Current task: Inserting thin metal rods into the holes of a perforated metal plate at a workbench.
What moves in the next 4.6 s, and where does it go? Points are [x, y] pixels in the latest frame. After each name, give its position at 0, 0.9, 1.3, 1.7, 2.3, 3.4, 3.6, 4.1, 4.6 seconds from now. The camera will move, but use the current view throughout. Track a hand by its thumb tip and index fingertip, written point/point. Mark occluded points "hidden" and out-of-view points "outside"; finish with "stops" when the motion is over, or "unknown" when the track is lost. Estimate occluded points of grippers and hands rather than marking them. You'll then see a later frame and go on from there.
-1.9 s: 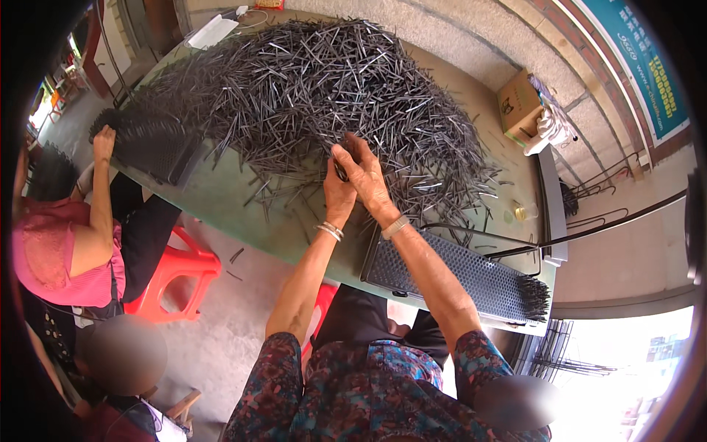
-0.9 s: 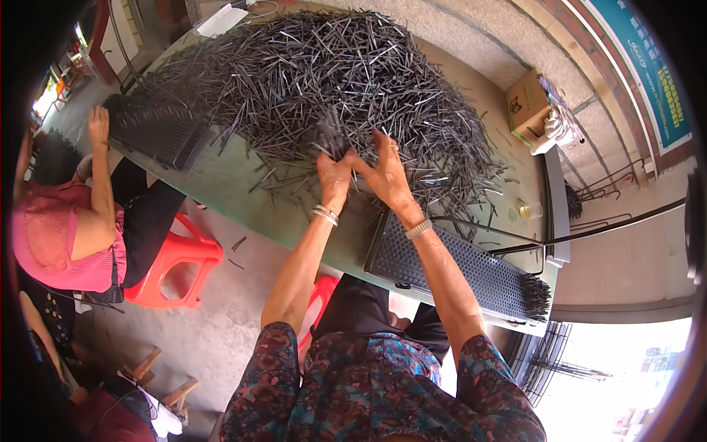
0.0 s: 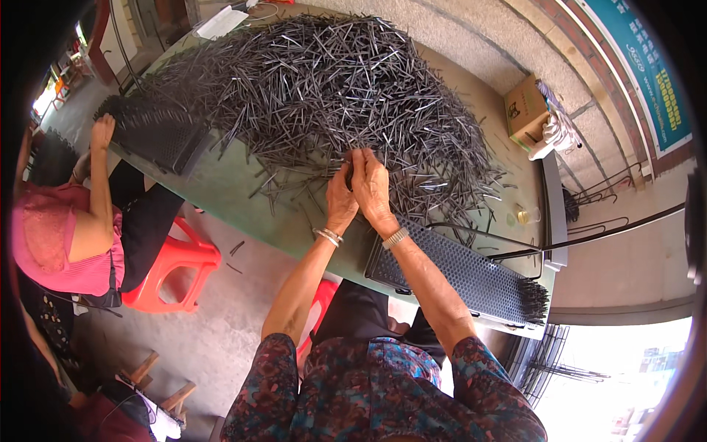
bundle of thin dark metal rods: [349, 175] [340, 173] [342, 182] [334, 187] [349, 205] [377, 216] [387, 219] [385, 261] [394, 279]
left hand: [366, 178]/[354, 166] [352, 161]/[353, 161] [341, 159]/[339, 159] [345, 185]/[340, 184] [355, 181]/[353, 186] [385, 194]/[384, 199] [394, 197]/[394, 205] [399, 246]/[398, 250] [413, 272]/[412, 274]
right hand: [352, 155]/[354, 156] [352, 142]/[354, 157] [364, 172]/[364, 176] [441, 196]/[436, 199] [429, 210]/[429, 211] [432, 228]/[429, 214] [434, 234]/[432, 229] [435, 215]/[439, 214] [422, 214]/[423, 210]

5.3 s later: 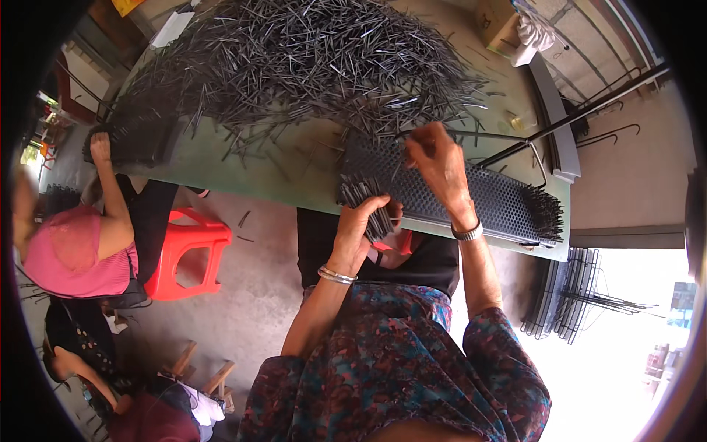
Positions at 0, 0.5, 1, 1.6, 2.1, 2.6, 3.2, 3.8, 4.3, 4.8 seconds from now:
bundle of thin dark metal rods: [369, 208] [376, 203] [376, 199] [376, 199] [383, 201] [380, 204] [381, 202] [381, 201] [382, 201] [379, 207]
left hand: [386, 197]/[389, 197] [389, 193]/[394, 191] [392, 189]/[394, 191] [392, 189]/[396, 186] [402, 196]/[404, 198] [400, 198]/[401, 200] [398, 194]/[403, 193] [400, 194]/[401, 193] [403, 196]/[405, 196] [393, 197]/[398, 196]
right hand: [406, 147]/[410, 143] [396, 140]/[399, 135] [398, 149]/[398, 143] [413, 131]/[417, 131] [399, 147]/[400, 145] [430, 134]/[430, 134] [405, 138]/[406, 134] [401, 182]/[401, 184] [407, 179]/[404, 179] [430, 135]/[430, 133]

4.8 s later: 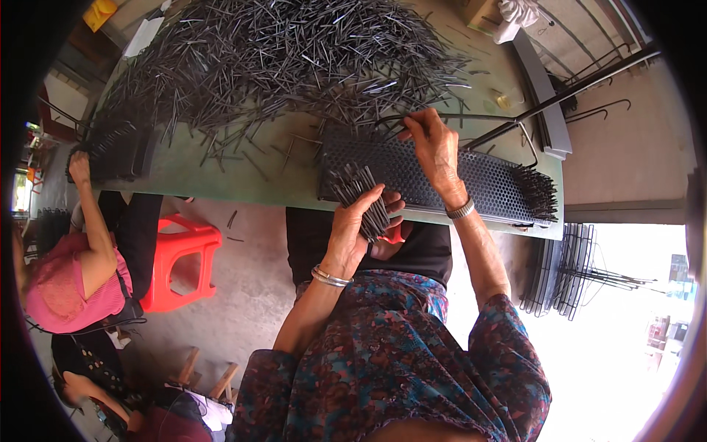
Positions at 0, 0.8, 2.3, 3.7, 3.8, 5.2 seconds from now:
bundle of thin dark metal rods: [362, 200] [364, 199] [372, 203] [386, 204] stops
left hand: [376, 188]/[382, 186] [379, 188]/[384, 188] [380, 187]/[389, 185] [407, 200]/[406, 204] stops
right hand: [412, 120]/[412, 118] [390, 128]/[388, 118] [414, 124]/[416, 120] [414, 167]/[409, 166] [415, 169]/[411, 168] [430, 162]/[426, 163]

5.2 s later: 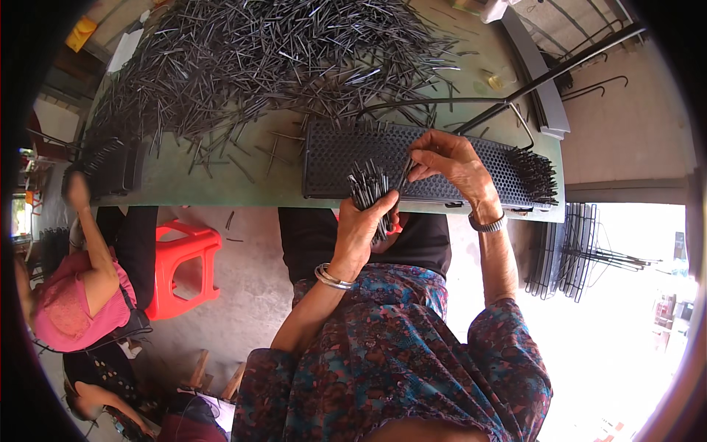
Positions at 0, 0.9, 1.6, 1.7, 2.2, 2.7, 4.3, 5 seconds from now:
bundle of thin dark metal rods: [373, 199] [370, 198] [374, 197] [376, 197] [380, 197] [381, 197] [382, 197] [387, 194]
single thin dark metal rod: [404, 173] [403, 124] hidden hidden hidden hidden hidden hidden
left hand: [394, 193]/[393, 199] [385, 188]/[392, 184] [391, 185]/[394, 186] [393, 186]/[395, 187] [400, 189]/[402, 187] [394, 183]/[400, 182] [401, 186]/[404, 187] [411, 184]/[410, 184]
right hand: [417, 152]/[413, 153] [417, 118]/[416, 113] [413, 122]/[412, 113] [412, 125]/[412, 116] [406, 167]/[401, 165] [440, 116]/[441, 116] [403, 164]/[404, 160] [413, 168]/[411, 167]

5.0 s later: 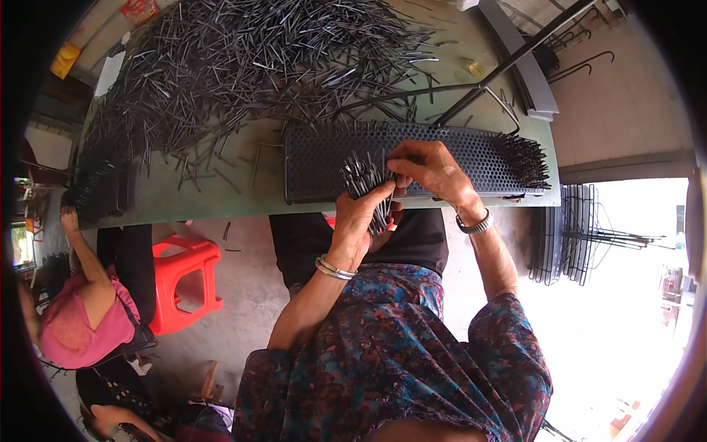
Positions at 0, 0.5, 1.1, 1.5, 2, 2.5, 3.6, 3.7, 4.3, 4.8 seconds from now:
bundle of thin dark metal rods: [369, 192] [370, 196] [380, 212] [382, 212] [382, 210] [384, 211] [379, 208] stops
single thin dark metal rod: [391, 182] [413, 126] [408, 118] [409, 117] [408, 118] [403, 126] hidden hidden hidden hidden
left hand: [392, 180]/[392, 180] [387, 182]/[388, 188] [390, 198]/[399, 199] [392, 199]/[401, 201] [394, 197]/[401, 202] [396, 198]/[403, 203] [395, 195]/[402, 197] [395, 193]/[402, 197] [394, 194]/[400, 203] [396, 188]/[399, 193]
right hand: [393, 164]/[392, 163] [431, 110]/[429, 106] [424, 106]/[423, 103] [426, 109]/[424, 104] [419, 117]/[418, 111] [416, 122]/[415, 115] [408, 122]/[408, 117] [409, 122]/[409, 117] [406, 122]/[407, 115] [404, 147]/[407, 136]

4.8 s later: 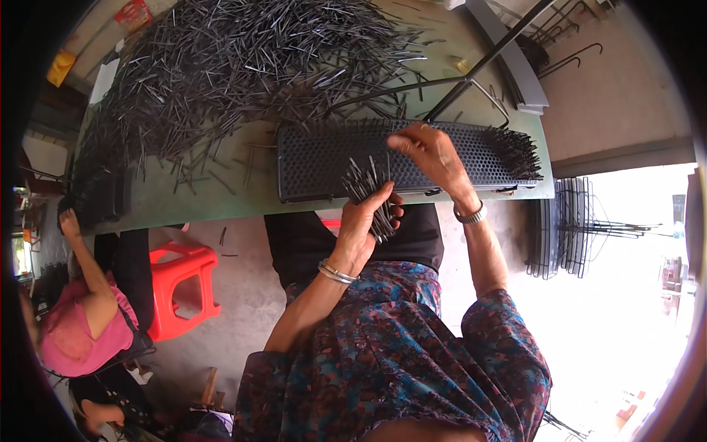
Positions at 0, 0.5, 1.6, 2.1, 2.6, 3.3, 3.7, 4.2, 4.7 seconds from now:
bundle of thin dark metal rods: [371, 199] [379, 198] [377, 201] [382, 195] stops
single thin dark metal rod: hidden hidden hidden hidden hidden hidden hidden [405, 184] [428, 119]
left hand: [387, 184]/[391, 189] [390, 183]/[397, 180] [395, 187]/[400, 187] [396, 180]/[401, 181] [398, 182]/[403, 178] [399, 181]/[403, 180] [400, 178]/[401, 180] [403, 181]/[404, 181] [396, 182]/[401, 182]
right hand: [395, 143]/[397, 132] [425, 108]/[431, 108] [402, 173]/[403, 172] [437, 113]/[437, 109] [434, 112]/[435, 108] [425, 116]/[426, 111] [414, 127]/[417, 119] [409, 161]/[407, 163] [442, 113]/[443, 111]

